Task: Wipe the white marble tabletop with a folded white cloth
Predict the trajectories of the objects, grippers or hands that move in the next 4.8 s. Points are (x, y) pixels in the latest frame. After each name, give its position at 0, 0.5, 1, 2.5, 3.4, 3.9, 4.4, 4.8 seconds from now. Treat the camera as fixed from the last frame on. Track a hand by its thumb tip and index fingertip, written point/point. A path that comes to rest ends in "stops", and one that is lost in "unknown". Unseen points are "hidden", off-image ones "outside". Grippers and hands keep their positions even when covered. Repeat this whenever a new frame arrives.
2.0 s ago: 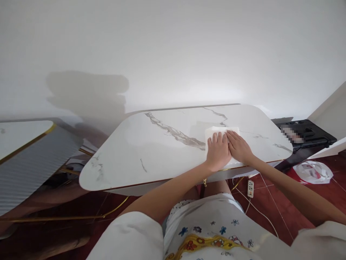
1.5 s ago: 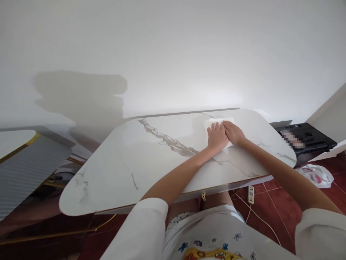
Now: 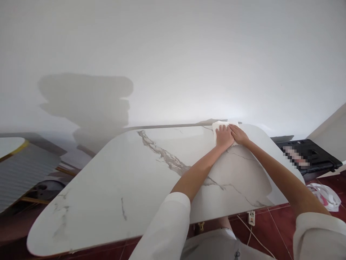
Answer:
folded white cloth: (224, 133) (229, 145) (232, 158) (236, 145) (226, 130) (232, 131) (239, 141) (242, 150)
left hand: (230, 132)/(229, 128) (235, 144)/(233, 138) (239, 159)/(237, 151) (241, 144)/(240, 139) (232, 128)/(231, 125) (239, 130)/(237, 126) (245, 140)/(243, 135) (249, 151)/(246, 145)
right hand: (230, 130)/(226, 126) (235, 141)/(230, 135) (239, 155)/(232, 147) (241, 141)/(236, 136) (232, 127)/(228, 123) (239, 128)/(235, 125) (244, 137)/(239, 133) (248, 147)/(241, 141)

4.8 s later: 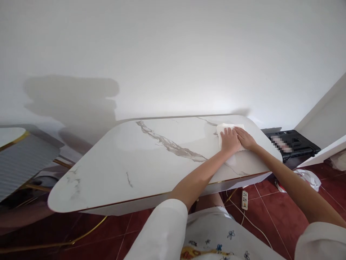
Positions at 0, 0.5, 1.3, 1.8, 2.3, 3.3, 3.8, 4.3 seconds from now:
folded white cloth: (231, 136) (235, 149) (241, 139) (233, 128) (227, 122) (234, 126) (236, 134) (237, 143)
left hand: (237, 136)/(235, 131) (241, 148)/(238, 140) (248, 139)/(243, 131) (239, 127)/(235, 121) (233, 120)/(231, 116) (240, 124)/(237, 119) (242, 133)/(238, 127) (244, 143)/(240, 135)
right hand: (237, 133)/(231, 129) (240, 145)/(234, 138) (247, 135)/(241, 130) (238, 124)/(234, 121) (233, 118)/(229, 115) (239, 122)/(234, 119) (241, 130)/(236, 126) (243, 140)/(236, 134)

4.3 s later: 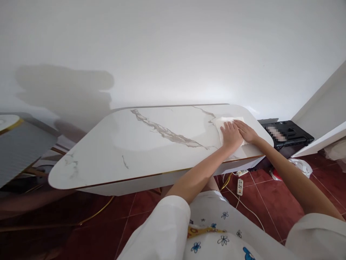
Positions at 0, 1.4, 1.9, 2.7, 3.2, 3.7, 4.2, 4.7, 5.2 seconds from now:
folded white cloth: (231, 131) (236, 119) (228, 112) (236, 111) (247, 122) (254, 137) (232, 148) (177, 154) (98, 164)
left hand: (237, 130)/(234, 123) (241, 118)/(239, 113) (234, 110)/(232, 106) (242, 109)/(239, 106) (254, 120)/(250, 115) (262, 134)/(257, 125) (239, 148)/(236, 137) (180, 156)/(184, 145) (97, 167)/(105, 154)
right hand: (237, 128)/(231, 122) (241, 116)/(236, 113) (234, 109)/(230, 106) (241, 108)/(237, 106) (254, 119)/(248, 115) (261, 133)/(254, 126) (239, 145)/(233, 135) (185, 152)/(183, 140) (102, 162)/(105, 149)

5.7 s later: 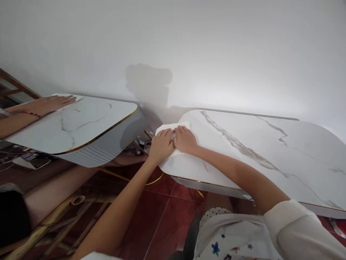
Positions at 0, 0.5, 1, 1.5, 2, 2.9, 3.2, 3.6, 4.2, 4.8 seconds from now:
folded white cloth: (172, 139) (182, 119) (195, 112) (197, 117) (192, 126) (178, 152) (189, 150) (197, 131) (197, 117) (208, 114)
left hand: (171, 141)/(173, 133) (182, 120)/(184, 115) (194, 113)/(198, 108) (197, 117)/(200, 113) (190, 128)/(195, 121) (179, 154)/(181, 144) (191, 152)/(191, 143) (198, 132)/(199, 126) (199, 117)/(200, 113) (207, 114)/(210, 110)
right hand: (174, 137)/(174, 131) (184, 118)/(183, 115) (197, 110)/(197, 108) (200, 116)/(200, 112) (194, 125)/(195, 119) (180, 151)/(182, 141) (192, 149)/(192, 140) (200, 130)/(199, 124) (200, 115)/(199, 111) (209, 113)/(210, 108)

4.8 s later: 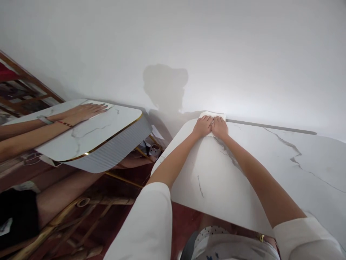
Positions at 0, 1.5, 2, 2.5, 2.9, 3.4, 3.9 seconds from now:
folded white cloth: (212, 123) (193, 166) (201, 177) (213, 152) (211, 135) (212, 123) (220, 124)
left hand: (212, 124)/(214, 119) (191, 169)/(196, 156) (202, 179)/(205, 165) (215, 153)/(216, 145) (212, 136)/(214, 130) (214, 124)/(215, 120) (220, 125)/(223, 121)
right hand: (214, 122)/(214, 117) (194, 166)/(196, 153) (205, 176)/(204, 161) (217, 150)/(215, 141) (215, 134)/(214, 127) (215, 122)/(214, 118) (223, 123)/(222, 118)

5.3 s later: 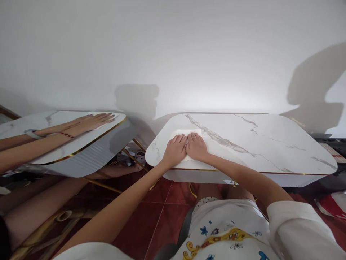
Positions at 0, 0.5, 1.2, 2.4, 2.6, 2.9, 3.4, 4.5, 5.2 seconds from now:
folded white cloth: (187, 144) (194, 148) (202, 127) (210, 117) (211, 121) (207, 129) (197, 147) (205, 125) (204, 116)
left hand: (186, 145)/(189, 137) (193, 148)/(195, 140) (203, 128)/(205, 122) (210, 118)/(212, 113) (210, 122)/(213, 117) (206, 129)/(209, 124) (198, 147)/(199, 138) (207, 125)/(209, 121) (206, 116)/(207, 112)
right hand: (188, 142)/(188, 135) (195, 146)/(195, 138) (205, 125)/(204, 121) (213, 117)/(212, 113) (213, 120)/(212, 116) (210, 127)/(209, 122) (200, 145)/(199, 137) (209, 123)/(208, 119) (207, 114)/(206, 112)

